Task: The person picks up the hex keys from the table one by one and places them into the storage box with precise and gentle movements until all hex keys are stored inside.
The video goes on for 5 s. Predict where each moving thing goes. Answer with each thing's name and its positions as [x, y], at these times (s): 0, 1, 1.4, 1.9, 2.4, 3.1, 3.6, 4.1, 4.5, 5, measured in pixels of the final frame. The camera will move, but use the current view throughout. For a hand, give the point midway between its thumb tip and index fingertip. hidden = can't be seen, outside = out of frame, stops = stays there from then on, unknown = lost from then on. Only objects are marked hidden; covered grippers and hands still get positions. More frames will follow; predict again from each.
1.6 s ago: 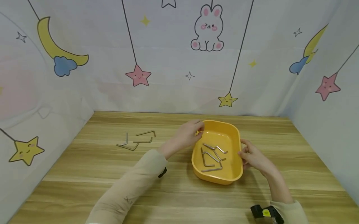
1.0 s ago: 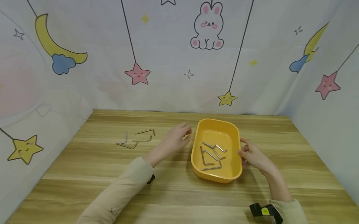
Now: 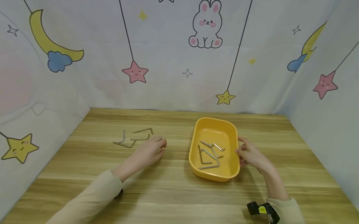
long dark hex key: [125, 146] [125, 146] [128, 145] [130, 144] [132, 144] hidden hidden hidden [157, 142] [171, 145]
left hand: [162, 149] [137, 151] [133, 149] [127, 146] [127, 145] [130, 144] [133, 145] [141, 146] [148, 147] [162, 148]

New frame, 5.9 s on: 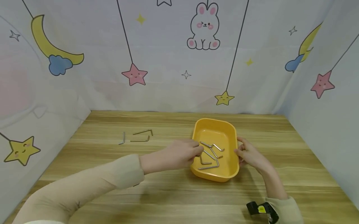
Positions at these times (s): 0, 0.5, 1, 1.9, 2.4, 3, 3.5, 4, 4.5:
left hand: [191, 154] [208, 160] [215, 165] [219, 168] [216, 156] [198, 146] [180, 141] [167, 137] [152, 137]

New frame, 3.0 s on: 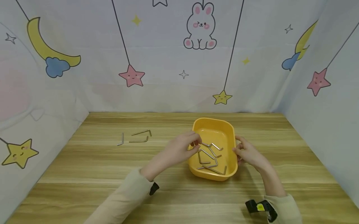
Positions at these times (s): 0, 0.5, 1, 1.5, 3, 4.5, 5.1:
dark hex key: [140, 142] [140, 142] [140, 142] hidden hidden hidden [166, 141]
left hand: [196, 146] [179, 140] [165, 137] [150, 137] [140, 141] [150, 141] [163, 142]

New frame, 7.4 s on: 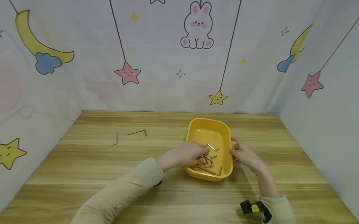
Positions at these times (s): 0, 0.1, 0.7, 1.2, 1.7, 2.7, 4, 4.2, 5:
dark hex key: [138, 132] [138, 132] [138, 132] [138, 132] [138, 132] hidden [144, 131] stops
left hand: [198, 156] [199, 157] [198, 152] [192, 148] [177, 138] [149, 131] [141, 131] stops

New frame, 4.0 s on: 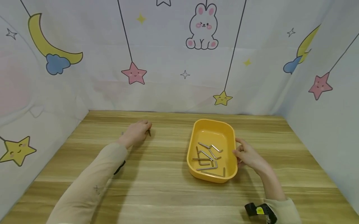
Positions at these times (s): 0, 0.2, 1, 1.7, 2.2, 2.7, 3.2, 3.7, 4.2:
dark hex key: [149, 131] [149, 130] [150, 132] [165, 132] [181, 134] [201, 139] [217, 150] [223, 159] [222, 164]
left hand: [146, 131] [146, 131] [148, 131] [159, 133] [174, 134] [194, 139] [210, 151] [217, 160] [215, 161]

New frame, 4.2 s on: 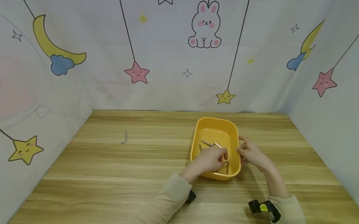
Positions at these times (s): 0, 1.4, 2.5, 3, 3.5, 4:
left hand: [218, 159] [190, 135] [137, 124] [131, 130] [129, 130] [128, 133]

